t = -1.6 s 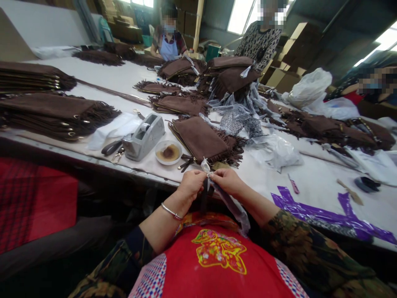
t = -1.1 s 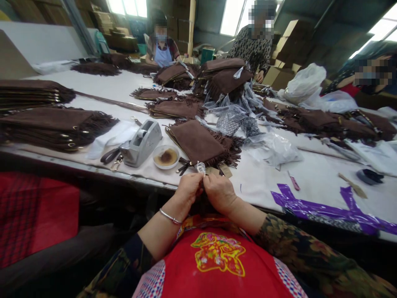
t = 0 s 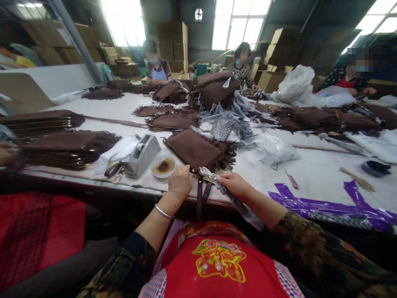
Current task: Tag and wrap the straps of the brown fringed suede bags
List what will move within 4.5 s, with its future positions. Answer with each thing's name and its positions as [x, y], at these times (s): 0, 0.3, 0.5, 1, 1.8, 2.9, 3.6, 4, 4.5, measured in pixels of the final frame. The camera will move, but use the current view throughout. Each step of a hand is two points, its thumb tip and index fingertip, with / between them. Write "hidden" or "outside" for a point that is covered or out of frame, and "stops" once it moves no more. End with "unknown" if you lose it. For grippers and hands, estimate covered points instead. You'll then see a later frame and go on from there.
tassel in clear plastic sleeve: [236, 201] [234, 173] [240, 177] stops
left hand: [192, 174]/[190, 171] [204, 174]/[203, 176] [211, 173]/[210, 177] [214, 173]/[211, 179] [209, 175]/[212, 176] stops
right hand: [214, 178]/[217, 186] [235, 173]/[233, 173] [223, 177]/[221, 182] [214, 173]/[212, 181] [250, 153]/[252, 154] unknown

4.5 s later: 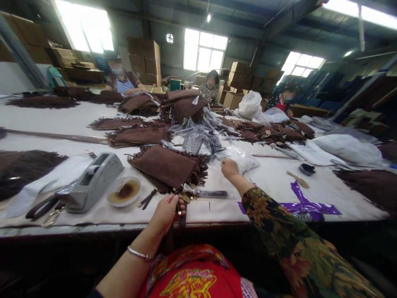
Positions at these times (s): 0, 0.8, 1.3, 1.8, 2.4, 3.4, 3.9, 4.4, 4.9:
dark brown wrist strap: [179, 219] [179, 218] [179, 218] [174, 220] [174, 226] [174, 227] [172, 228] stops
small translucent white wrapper: hidden hidden hidden [204, 178] [183, 195] [184, 199] [187, 222] stops
right hand: [222, 164]/[223, 166] [222, 161]/[226, 165] [225, 162]/[224, 164] [205, 175]/[206, 176] [186, 191]/[186, 192] [185, 200]/[191, 209] [184, 220]/[188, 228] [184, 220]/[185, 227] [181, 218]/[184, 225]

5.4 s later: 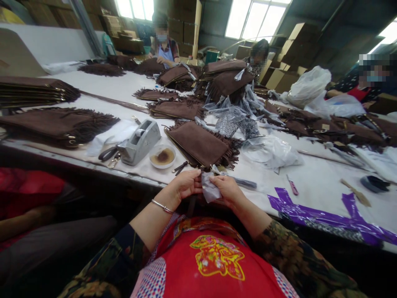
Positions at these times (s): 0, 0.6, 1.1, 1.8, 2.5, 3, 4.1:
dark brown wrist strap: [195, 199] [195, 199] [195, 197] [198, 191] [198, 190] stops
small translucent white wrapper: [210, 187] [201, 182] [199, 176] [200, 168] [199, 168] stops
left hand: [203, 173]/[206, 176] [196, 174]/[198, 177] [198, 169]/[200, 176] [204, 166]/[200, 172] [201, 169]/[201, 176] [200, 175]/[199, 165] [200, 175]/[200, 167]
right hand: [208, 177]/[209, 183] [205, 179]/[207, 186] [204, 174]/[205, 179] [208, 173]/[203, 168] [201, 168]/[197, 164] [201, 168]/[196, 166] [202, 169]/[200, 169]

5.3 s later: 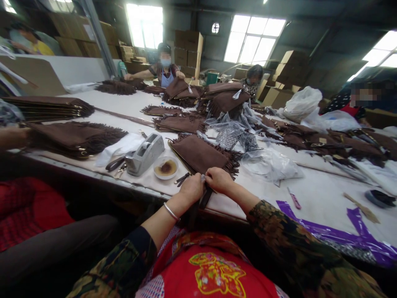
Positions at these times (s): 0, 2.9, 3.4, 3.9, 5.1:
small translucent white wrapper: [203, 179] hidden hidden hidden [195, 185]
right hand: [208, 177]/[207, 179] [110, 166]/[113, 167] [117, 176]/[119, 173] [175, 174]/[180, 174] [200, 186]/[201, 189]

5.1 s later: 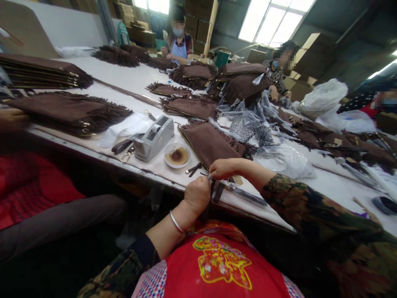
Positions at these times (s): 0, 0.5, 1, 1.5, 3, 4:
dark brown wrist strap: [216, 192] [215, 193] [214, 197] [215, 200] [211, 202] [211, 202]
small translucent white wrapper: [210, 177] [210, 178] [211, 179] [215, 183] [211, 182] [213, 181]
left hand: [210, 182]/[206, 184] [209, 182]/[207, 179] [211, 179]/[210, 185] [218, 179]/[213, 185] [212, 181]/[213, 189] [211, 185]/[211, 192]
right hand: [216, 179]/[218, 182] [211, 180]/[214, 183] [216, 182]/[218, 187] [224, 186]/[222, 193] [216, 186]/[217, 193] [215, 182]/[220, 191]

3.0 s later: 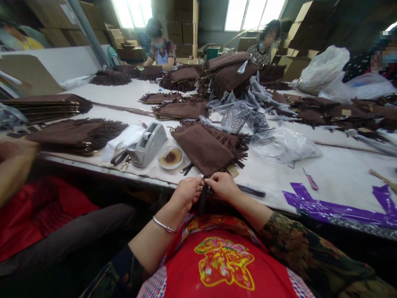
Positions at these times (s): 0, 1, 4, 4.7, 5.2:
dark brown wrist strap: hidden hidden [214, 178] [219, 175] [225, 184]
left hand: [202, 176]/[203, 184] [201, 180]/[200, 187] [211, 146]/[206, 150] [217, 183]/[215, 179] [226, 178]/[224, 185]
right hand: [207, 180]/[209, 187] [204, 176]/[208, 184] [264, 192]/[257, 188] [236, 176]/[232, 176] [227, 166]/[227, 170]

